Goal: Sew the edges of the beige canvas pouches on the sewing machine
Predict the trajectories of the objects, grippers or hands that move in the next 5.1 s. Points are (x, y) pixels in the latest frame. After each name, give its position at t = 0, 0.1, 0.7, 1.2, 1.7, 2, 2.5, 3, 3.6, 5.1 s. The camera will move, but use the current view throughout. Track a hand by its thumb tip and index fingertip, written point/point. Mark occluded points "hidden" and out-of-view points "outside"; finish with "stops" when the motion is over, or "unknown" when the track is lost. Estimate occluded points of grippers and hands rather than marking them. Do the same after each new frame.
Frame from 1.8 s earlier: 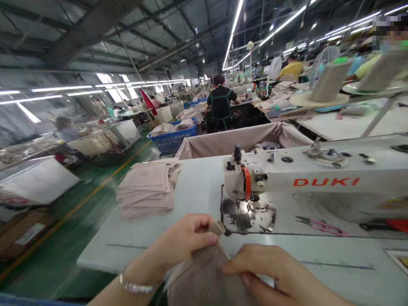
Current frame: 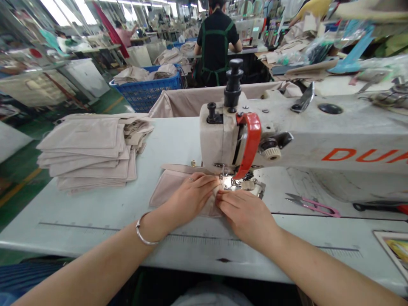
beige canvas pouch: (186, 190) (186, 190) (187, 191) (190, 191) (191, 190) (190, 182) (192, 181) (192, 180) (191, 177) (198, 229)
left hand: (212, 193)/(223, 185) (211, 194)/(223, 185) (213, 197)/(223, 185) (213, 212)/(227, 199) (222, 211)/(230, 200) (219, 202)/(228, 195) (215, 202)/(223, 200) (217, 206)/(224, 204) (217, 200)/(224, 198) unknown
right hand: (224, 207)/(218, 209) (224, 208)/(218, 210) (230, 209)/(219, 208) (242, 187)/(242, 182) (231, 225)/(221, 221) (230, 218)/(220, 215) (237, 215)/(225, 213) (235, 215)/(223, 211) (235, 212)/(222, 203) (230, 211)/(216, 198)

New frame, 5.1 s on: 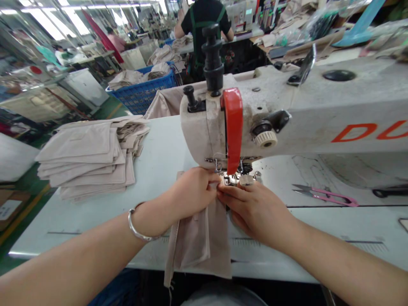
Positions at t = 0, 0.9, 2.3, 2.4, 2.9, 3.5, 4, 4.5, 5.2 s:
beige canvas pouch: (200, 229) (204, 210) (201, 206) (201, 203) (200, 183) (196, 164) (195, 155) (194, 217) (190, 197)
right hand: (233, 208)/(217, 195) (242, 262)/(233, 259) (241, 265)/(226, 255) (241, 260)/(224, 248) (236, 233)/(223, 221) (234, 203)/(224, 191) (234, 200)/(226, 189) (238, 201)/(225, 195) (240, 203)/(226, 192)

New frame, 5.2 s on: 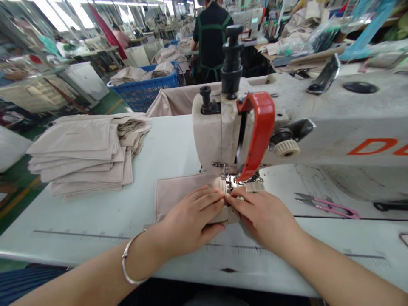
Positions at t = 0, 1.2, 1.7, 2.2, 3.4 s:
beige canvas pouch: (190, 201) (190, 176) (188, 175) stops
left hand: (223, 227)/(229, 203) (217, 198)/(225, 190) (219, 198)/(225, 195) (221, 188)/(225, 187) (221, 187)/(225, 188)
right hand: (241, 209)/(227, 197) (242, 203)/(231, 191) (235, 202)/(233, 200) (236, 195)/(226, 190) (236, 192)/(228, 190)

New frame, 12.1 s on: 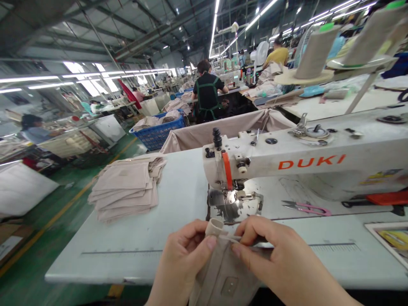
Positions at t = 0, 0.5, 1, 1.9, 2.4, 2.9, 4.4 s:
beige canvas pouch: (222, 272) (218, 273) (189, 206) (200, 209) (201, 210) (201, 208) (202, 200)
left hand: (218, 238)/(218, 235) (214, 238)/(213, 233) (216, 188)/(218, 185) (221, 208)/(227, 199) (221, 210)/(228, 200) (224, 214)/(228, 200) (225, 222)/(231, 217)
right hand: (240, 246)/(249, 255) (240, 253)/(249, 261) (221, 218)/(219, 221) (231, 226)/(226, 222) (234, 227)/(226, 223) (235, 229)/(227, 224) (243, 228)/(232, 224)

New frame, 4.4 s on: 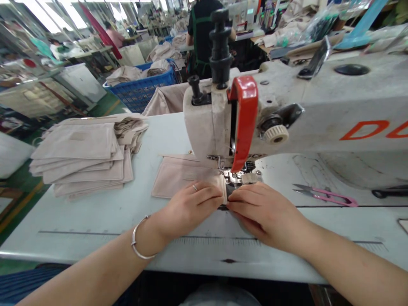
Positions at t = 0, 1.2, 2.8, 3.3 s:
right hand: (239, 215)/(226, 209) (241, 217)/(223, 207) (303, 215)/(283, 206) outside

